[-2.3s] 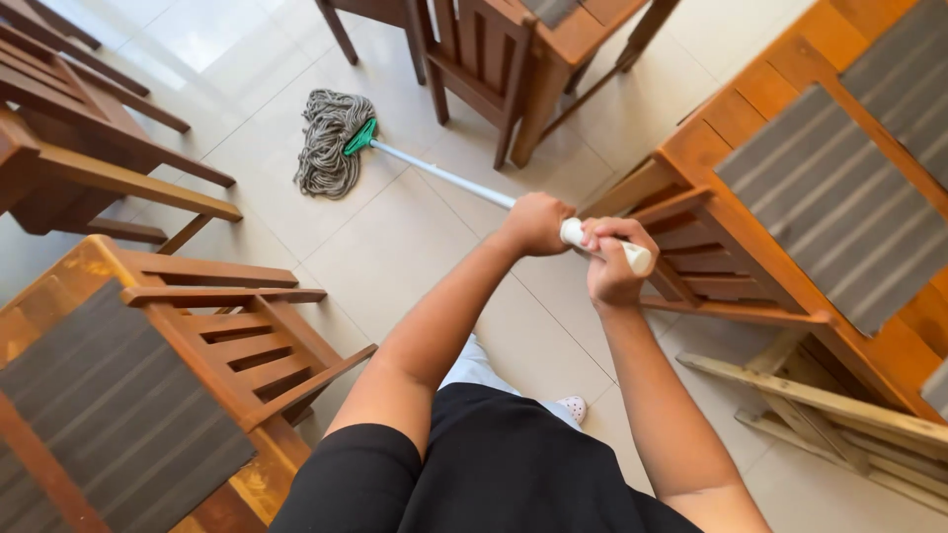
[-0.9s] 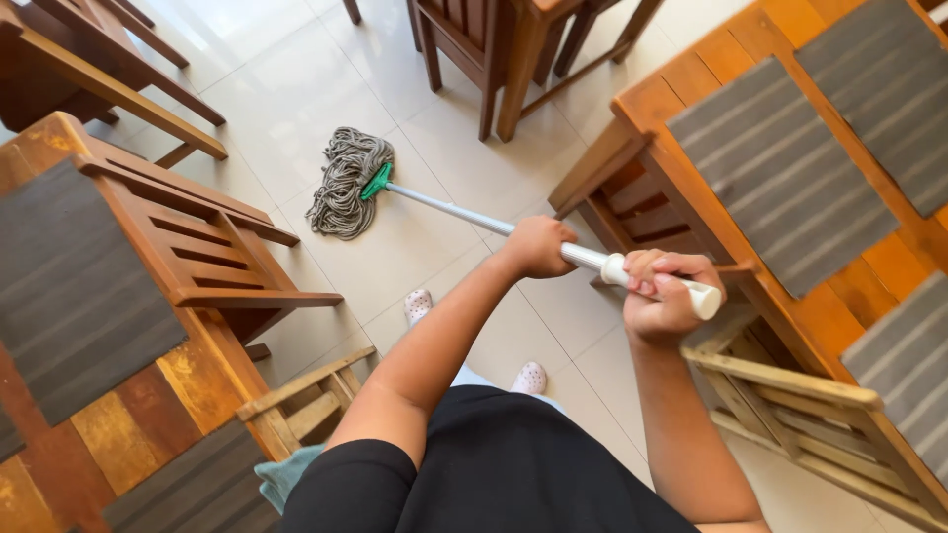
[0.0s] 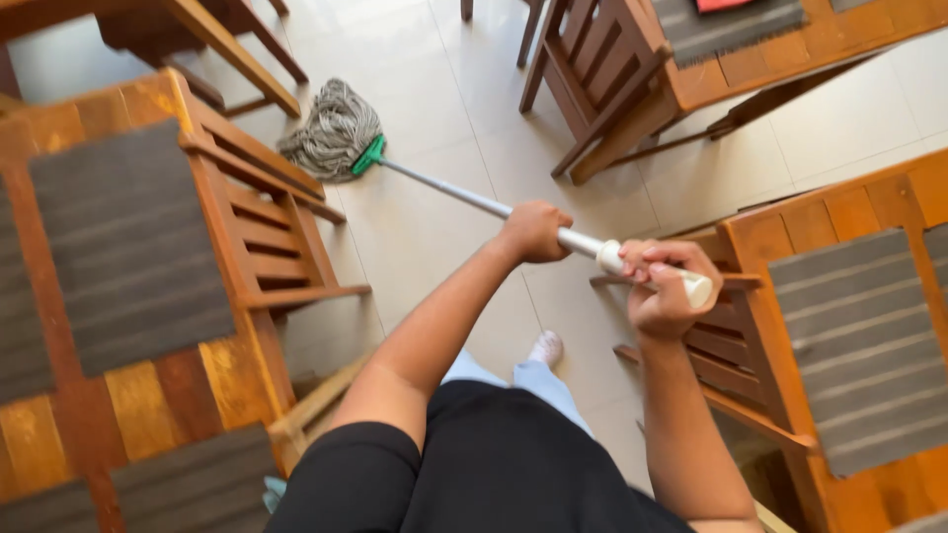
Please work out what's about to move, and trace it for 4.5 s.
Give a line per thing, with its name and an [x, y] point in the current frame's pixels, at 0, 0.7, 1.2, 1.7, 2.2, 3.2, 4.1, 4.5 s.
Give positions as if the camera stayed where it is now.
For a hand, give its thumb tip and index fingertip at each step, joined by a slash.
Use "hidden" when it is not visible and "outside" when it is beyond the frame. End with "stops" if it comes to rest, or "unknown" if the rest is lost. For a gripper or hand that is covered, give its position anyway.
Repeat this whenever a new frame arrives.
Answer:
string mop with metal handle: [462, 194] [466, 199] [413, 195] [388, 122] [374, 44] [378, 43] [251, 80] [243, 85]
left hand: [563, 251]/[555, 246] [582, 196]/[570, 199] [543, 170]/[531, 179] [511, 74]/[498, 86] outside/[476, 15] outside/[476, 10] [346, 75]/[340, 83] [336, 60]/[331, 68]
right hand: [658, 275]/[651, 267] [685, 172]/[679, 165] [640, 123]/[632, 128] outside outside outside outside [332, 4]/[322, 4]

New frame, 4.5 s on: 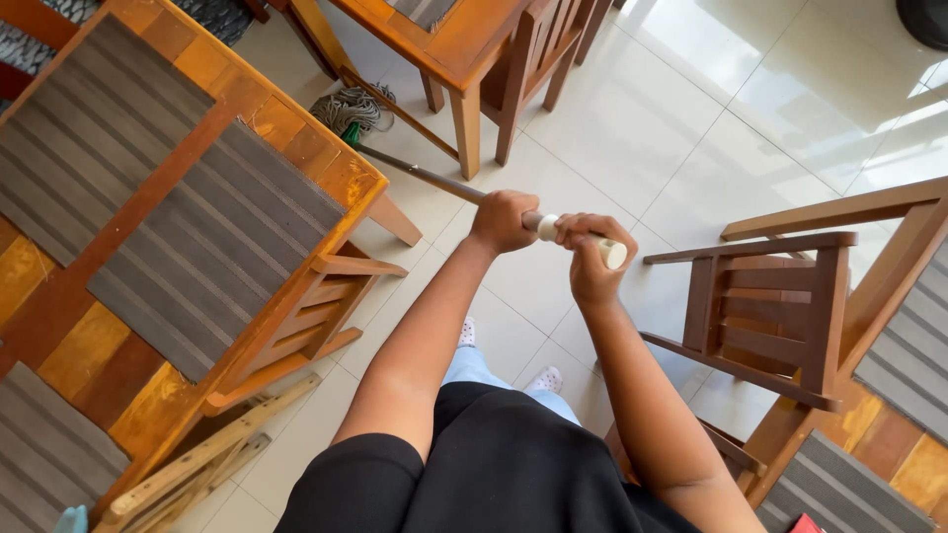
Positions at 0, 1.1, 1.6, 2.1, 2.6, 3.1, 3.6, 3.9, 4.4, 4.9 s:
string mop with metal handle: [432, 178] [462, 162] [391, 136] [533, 178] [513, 185] [428, 163] [483, 197] [553, 254] [631, 354] [635, 407]
left hand: [534, 216]/[522, 220] [619, 208]/[606, 209] [540, 171]/[523, 178] [694, 233]/[672, 236] [669, 248]/[651, 250] [562, 228]/[547, 230] [619, 271]/[602, 273] [692, 332]/[671, 331] [767, 443]/[753, 434] [768, 528]/[746, 510]
right hand: [581, 237]/[573, 233] [667, 215]/[661, 207] [562, 170]/[555, 163] [752, 248]/[745, 235] [721, 268]/[718, 263] [591, 243]/[587, 237] [667, 297]/[659, 287] [755, 372]/[748, 361] [859, 525]/[854, 514] outside

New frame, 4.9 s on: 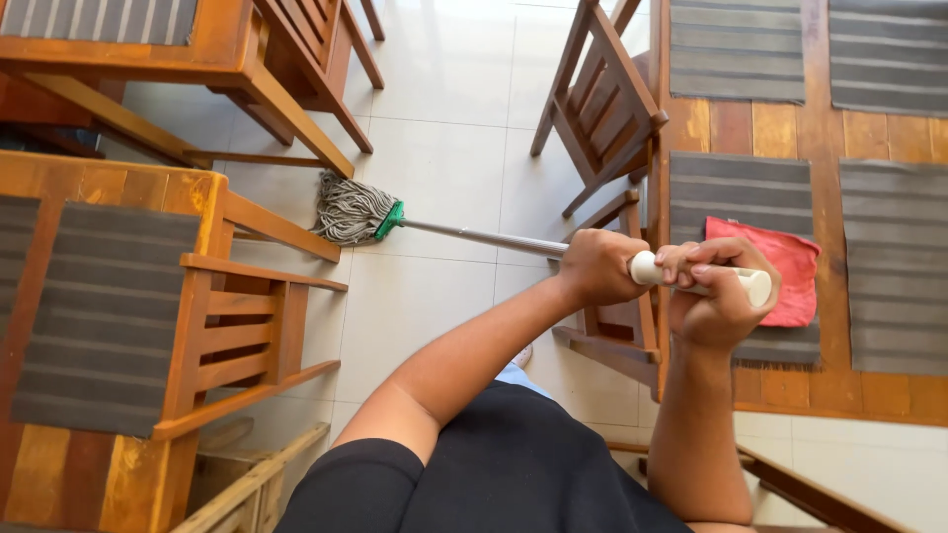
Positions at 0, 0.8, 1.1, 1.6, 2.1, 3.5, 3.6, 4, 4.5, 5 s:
string mop with metal handle: [481, 237] [452, 308] [479, 364] [567, 487] [538, 375] [530, 180] [537, 174] [563, 201] [575, 280] [600, 222]
left hand: [659, 271]/[637, 270] [599, 377]/[580, 363] [626, 450]/[606, 436] outside outside/[595, 522] [569, 366]/[570, 354] [569, 356]/[570, 342] [584, 333]/[581, 321] [614, 433]/[612, 415] [629, 423]/[622, 409]
right hand: [708, 273]/[699, 263] [614, 398]/[606, 392] [658, 497]/[652, 490] outside outside [611, 412]/[619, 409] [607, 394]/[615, 395] [611, 361]/[617, 353] [651, 477]/[659, 467] [682, 484]/[680, 473]

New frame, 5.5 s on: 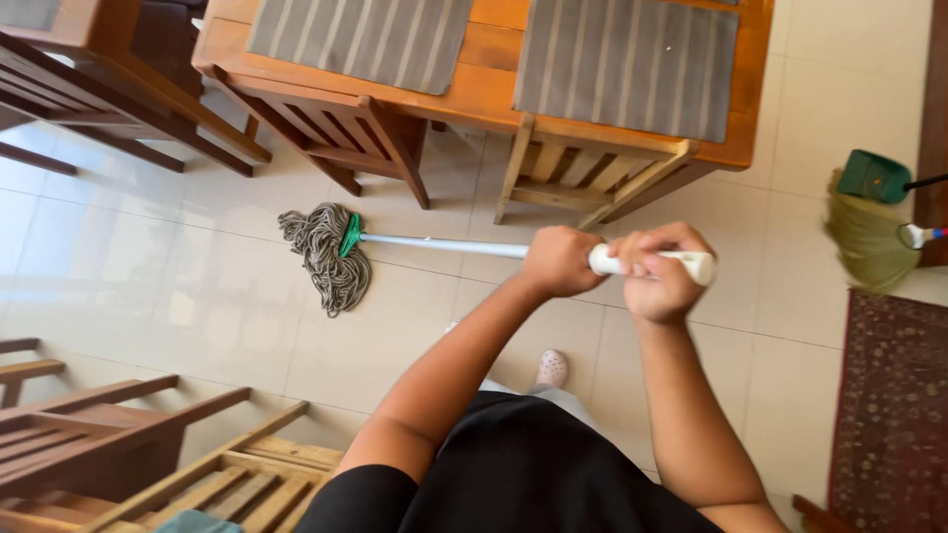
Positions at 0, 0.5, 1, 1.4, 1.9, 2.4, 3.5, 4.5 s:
string mop with metal handle: [450, 244] [409, 254] [522, 260] [583, 261] [469, 233] [502, 241] [638, 265] [720, 278]
left hand: [612, 267]/[596, 260] [541, 251]/[527, 249] [699, 269]/[684, 265] [778, 279]/[757, 278] [614, 234]/[599, 236] [641, 236]/[623, 239] [772, 272]/[757, 272] [885, 292]/[862, 287]
right hand: [658, 263]/[652, 251] [564, 239]/[555, 234] [781, 259]/[771, 251] [884, 263]/[876, 261] [662, 218]/[656, 215] [690, 223]/[679, 221] [872, 272]/[869, 267] outside

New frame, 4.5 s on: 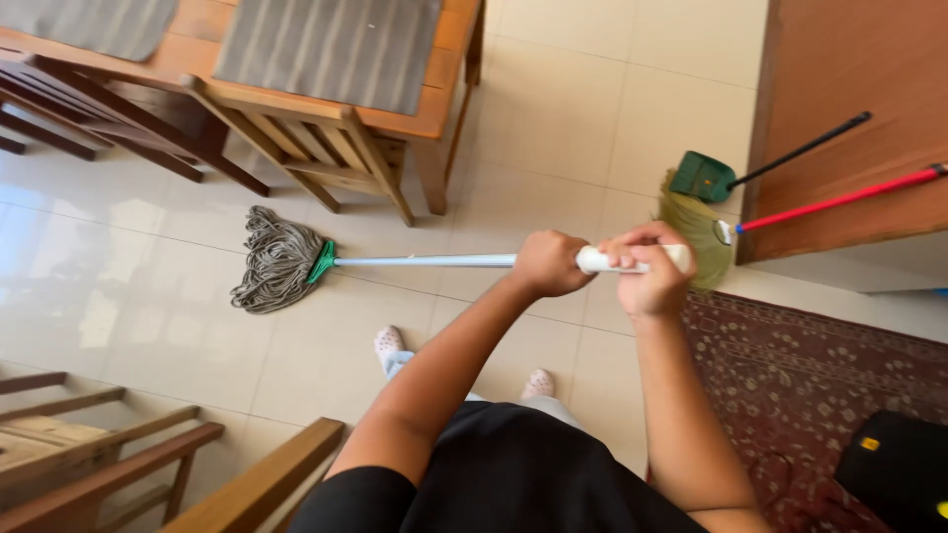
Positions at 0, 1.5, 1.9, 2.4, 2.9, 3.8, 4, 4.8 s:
string mop with metal handle: [432, 261] [400, 257] [579, 285] [636, 289] [495, 268] [732, 304] [778, 306] [552, 388]
left hand: [597, 268]/[584, 265] [548, 265]/[530, 267] [742, 304]/[725, 300] [813, 320]/[794, 314] [615, 271]/[603, 271] [897, 311]/[878, 305] outside/[944, 314] [691, 333]/[680, 333]
right hand: [641, 253]/[634, 245] [576, 258]/[567, 253] [824, 302]/[814, 294] [933, 313]/[919, 307] [668, 262]/[660, 256] outside outside [772, 335]/[762, 329]

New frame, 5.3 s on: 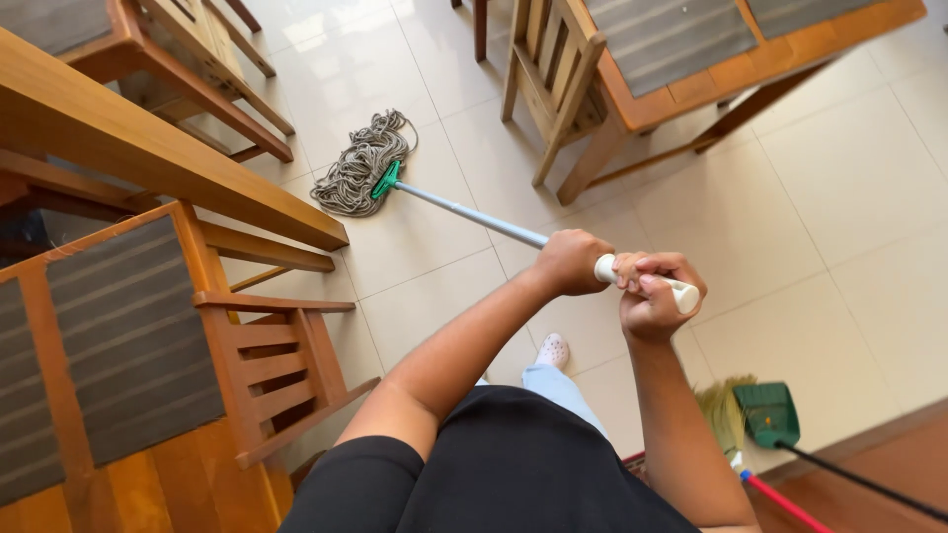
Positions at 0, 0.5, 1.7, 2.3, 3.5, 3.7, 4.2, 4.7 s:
string mop with metal handle: [474, 215] [463, 187] [373, 103] [283, 102] [268, 77] [290, 59] [228, 125] [201, 150]
left hand: [611, 274]/[602, 269] [602, 215]/[587, 217] [500, 68]/[489, 79] [400, 60]/[394, 75] [381, 13]/[374, 26] outside [338, 76]/[333, 86] [303, 106]/[300, 119]
right hand: [650, 280]/[645, 271] [642, 211]/[635, 202] [510, 20]/[502, 17] [389, 17]/[382, 15] outside outside [320, 35]/[311, 32] [278, 77]/[269, 77]

